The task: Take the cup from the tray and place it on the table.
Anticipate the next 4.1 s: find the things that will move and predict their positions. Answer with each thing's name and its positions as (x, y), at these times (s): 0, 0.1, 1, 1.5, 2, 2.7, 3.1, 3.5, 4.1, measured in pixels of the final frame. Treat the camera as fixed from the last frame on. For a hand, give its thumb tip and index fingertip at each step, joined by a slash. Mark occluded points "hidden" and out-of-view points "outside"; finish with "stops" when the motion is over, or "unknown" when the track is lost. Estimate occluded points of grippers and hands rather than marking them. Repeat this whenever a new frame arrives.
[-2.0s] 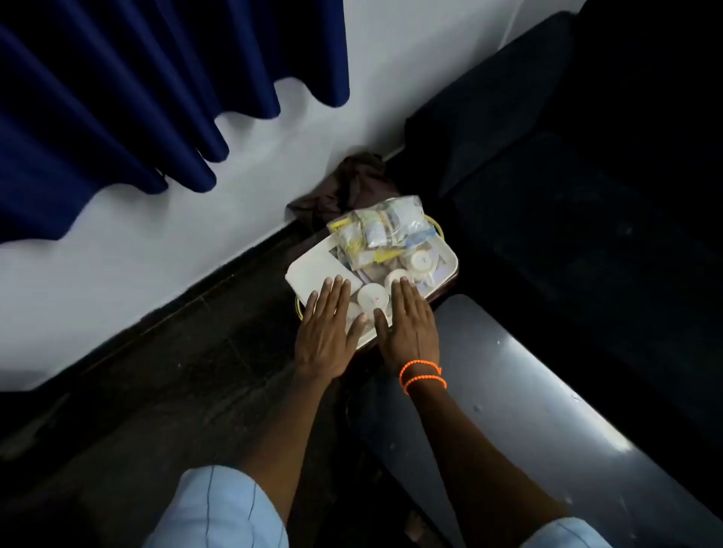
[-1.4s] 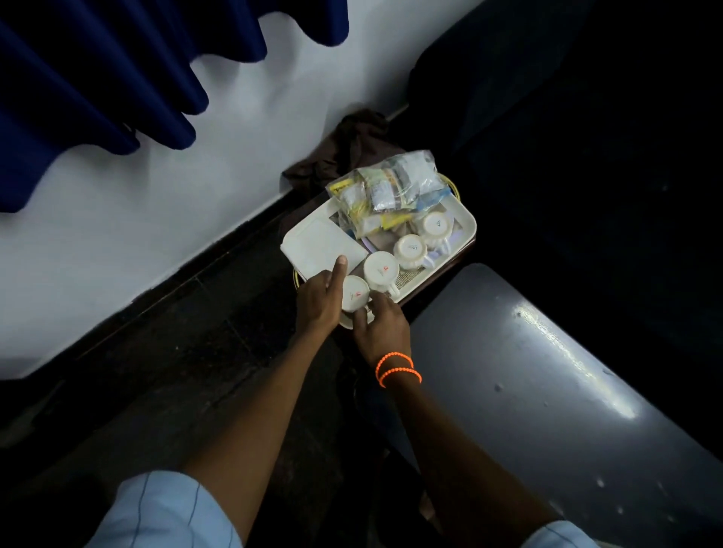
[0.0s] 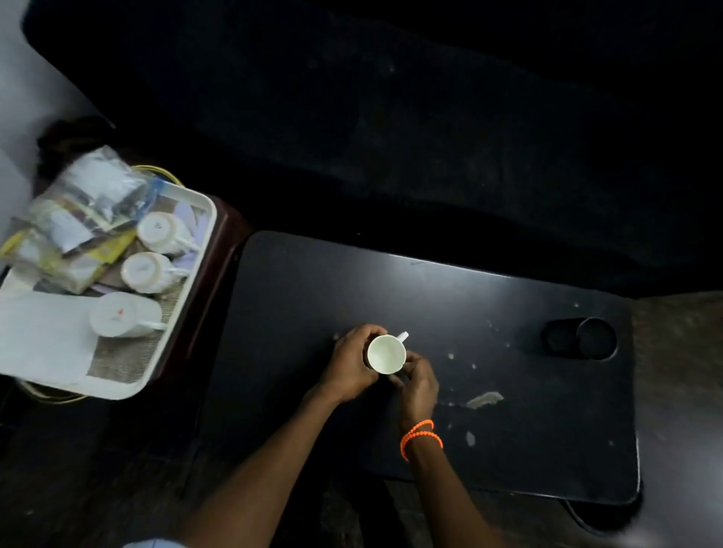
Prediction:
white mug: (124, 315) (124, 315) (124, 315) (122, 321) (209, 338) (357, 374) stops
left hand: (379, 370)/(382, 338) (387, 373)/(390, 342) (184, 329)/(165, 313) (71, 308)/(106, 316) (204, 346)/(197, 318) (375, 390)/(344, 366) (386, 399)/(350, 369) (305, 388)/(288, 355) (111, 261)/(140, 265)
right hand: (408, 369)/(396, 358) (414, 373)/(404, 362) (235, 314)/(241, 306) (118, 316)/(125, 306) (233, 323)/(225, 328) (366, 387)/(360, 385) (376, 399)/(372, 394) (308, 403)/(299, 399) (130, 288)/(144, 257)

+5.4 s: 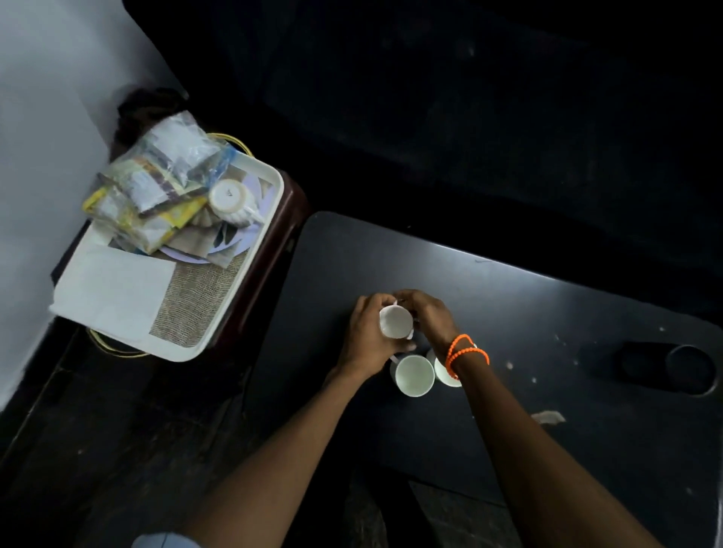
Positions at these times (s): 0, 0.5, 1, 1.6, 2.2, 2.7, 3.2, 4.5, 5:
white mug: (445, 372) (445, 372) (445, 372) (445, 372) (445, 372) (445, 372) (445, 372) (486, 402) (490, 456)
small white teacup: (395, 322) (401, 336) hidden hidden (400, 341) stops
small white teacup: (233, 201) (233, 201) (233, 201) (237, 212) (351, 246) (431, 298) (425, 311) stops
left hand: (414, 350)/(394, 307) (418, 356)/(397, 312) (228, 219)/(220, 217) (218, 207)/(219, 206) (355, 279)/(344, 234) (435, 322)/(424, 297) (427, 333)/(420, 297) (475, 432)/(475, 377) (471, 488)/(478, 430)
right hand: (404, 302)/(391, 303) (405, 304)/(395, 309) (275, 245)/(281, 227) (266, 184)/(254, 203) (371, 237)/(360, 235) (447, 268)/(431, 294) (454, 290)/(443, 308) (500, 410)/(492, 386) (500, 468)/(493, 438)

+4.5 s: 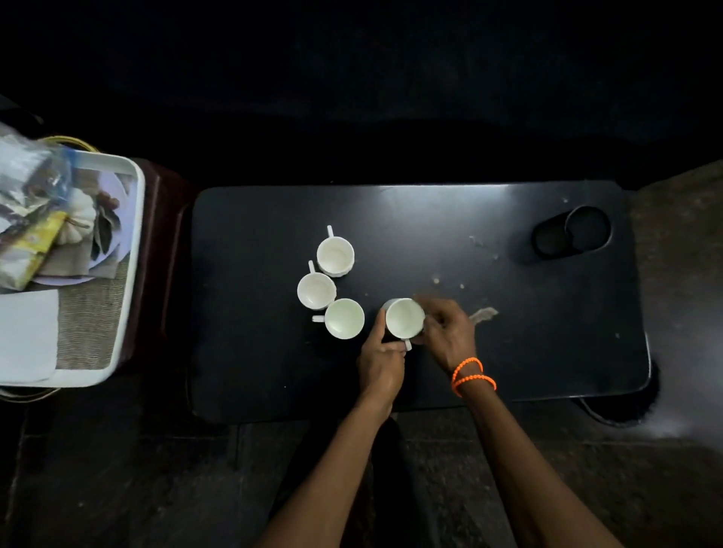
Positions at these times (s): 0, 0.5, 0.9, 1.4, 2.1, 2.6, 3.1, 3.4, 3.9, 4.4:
white mug: (404, 319) (417, 365) (418, 373) stops
white mug: (343, 319) (343, 319) (343, 319) (345, 318) (342, 330) (349, 368) (333, 378) stops
small white teacup: (336, 255) (336, 255) (336, 255) (336, 255) (336, 255) (336, 255) (336, 255) (336, 255) (337, 255) (384, 270)
left hand: (407, 350)/(394, 300) (416, 399)/(410, 347) (400, 404)/(400, 358) (317, 327)/(312, 312) (330, 332)/(324, 322) (339, 358)/(339, 347) (321, 373)/(318, 363) (289, 339)/(285, 339) (344, 274)/(331, 247) (390, 283)/(377, 268)
right hand: (428, 323)/(415, 303) (441, 373)/(429, 350) (440, 384)/(433, 357) (351, 349)/(353, 326) (355, 336)/(354, 325) (368, 370)/(362, 352) (345, 386)/(343, 365) (361, 361)/(364, 345) (357, 255)/(341, 254) (416, 266)/(395, 268)

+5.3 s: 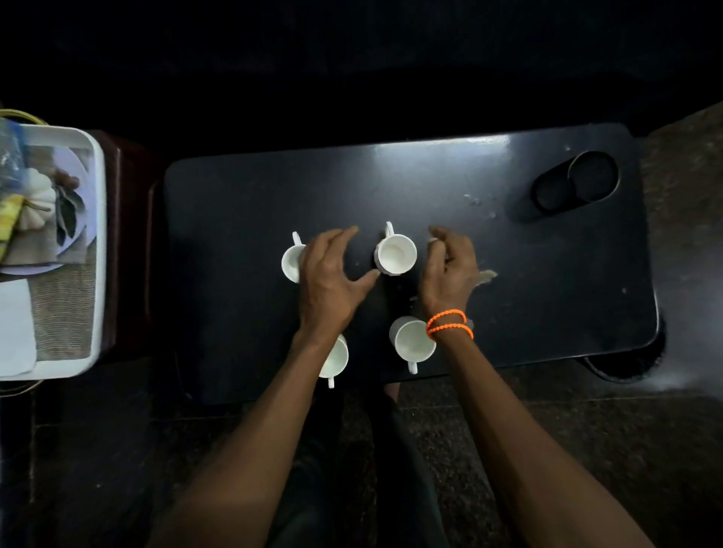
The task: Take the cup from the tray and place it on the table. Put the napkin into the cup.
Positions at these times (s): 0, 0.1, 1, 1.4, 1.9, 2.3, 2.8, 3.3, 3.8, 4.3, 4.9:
white mug: (412, 340) (412, 340) (412, 340) (412, 340) (402, 333) (397, 336) (410, 339) stops
small white teacup: (293, 263) (293, 263) (307, 256) stops
white paper napkin: (16, 328) (16, 328) (16, 328) (16, 328) (16, 328) (16, 328) (16, 328) (16, 328) outside (0, 311) (165, 215)
left hand: (376, 274)/(351, 232) (349, 279)/(315, 234) (318, 282)/(293, 242) (324, 279)/(299, 241) (359, 364)/(312, 322) (342, 372)/(308, 330) (284, 329)/(235, 303) (37, 326)/(3, 317) (15, 335)/(2, 330) outside (127, 229)/(118, 225)
right hand: (438, 246)/(430, 235) (410, 247)/(402, 237) (340, 272)/(334, 252) (373, 265)/(403, 235) (377, 337)/(414, 309) (384, 352)/(407, 321) (305, 313)/(337, 278) (58, 303)/(65, 266) outside/(10, 278) outside (167, 210)/(159, 206)

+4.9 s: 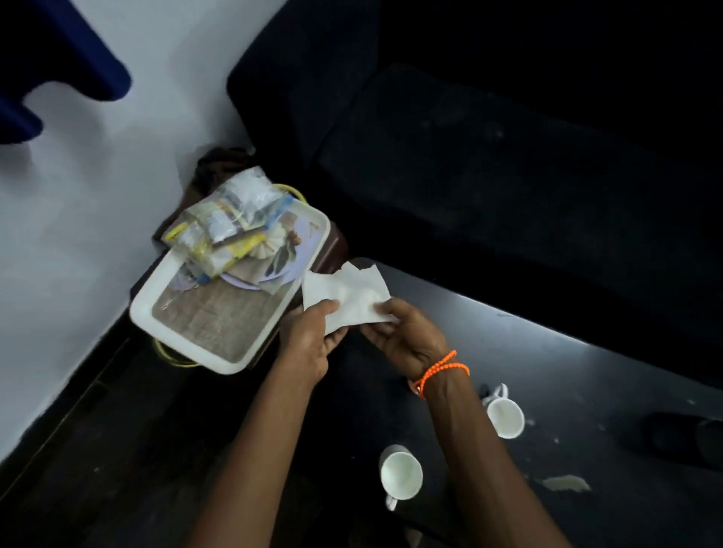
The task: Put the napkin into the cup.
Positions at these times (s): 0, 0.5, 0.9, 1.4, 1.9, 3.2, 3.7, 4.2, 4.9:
white paper napkin: (347, 296) (573, 348) (658, 422) outside outside (646, 521) (627, 522) stops
black mesh cup: (685, 438) (685, 438) (685, 438) (685, 438) (693, 436) (595, 491) (582, 494) (576, 492) (576, 492)
left hand: (341, 305)/(334, 298) (572, 353)/(569, 337) (660, 418)/(649, 399) outside outside (634, 483)/(615, 485) (617, 479)/(600, 483) (592, 450)/(587, 451) (375, 301)/(391, 304)
right hand: (375, 306)/(369, 300) (601, 352)/(573, 341) (672, 449)/(678, 444) outside outside outside/(648, 509) (686, 540)/(619, 512) outside/(673, 517) (414, 313)/(426, 306)

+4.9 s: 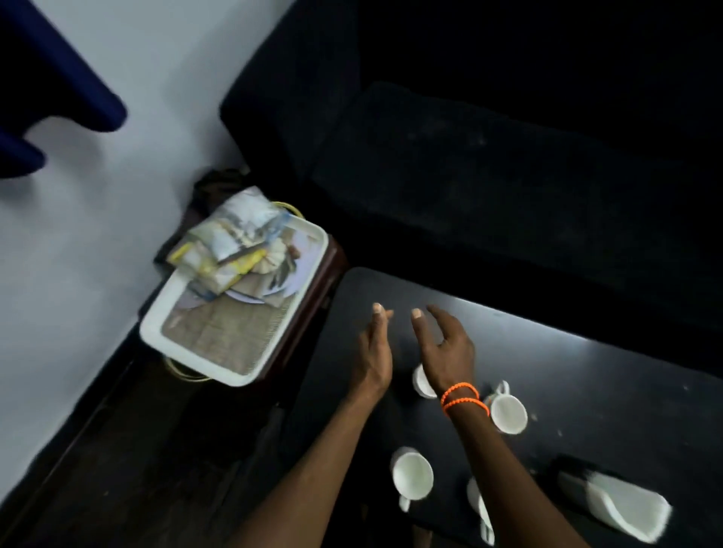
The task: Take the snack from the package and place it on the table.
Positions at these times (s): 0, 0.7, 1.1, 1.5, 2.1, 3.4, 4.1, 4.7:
clear zip bag of snacks: (229, 241) (207, 226) (215, 233) (232, 241) (290, 255) (353, 354) (351, 344) (337, 338)
yellow snack packet: hidden hidden hidden hidden (314, 297) (336, 372) (338, 354) (338, 372)
left hand: (377, 306)/(392, 310) (202, 254)/(208, 258) (193, 224)/(194, 244) (221, 258)/(225, 259) (307, 269)/(283, 248) (317, 335)/(315, 322) (324, 348)/(326, 324) (303, 334)/(305, 312)
right hand: (414, 316)/(425, 309) (242, 247)/(258, 256) (231, 236)/(248, 256) (273, 251)/(275, 251) (335, 240)/(309, 254) (416, 349)/(412, 338) (336, 354)/(351, 357) (356, 358)/(350, 352)

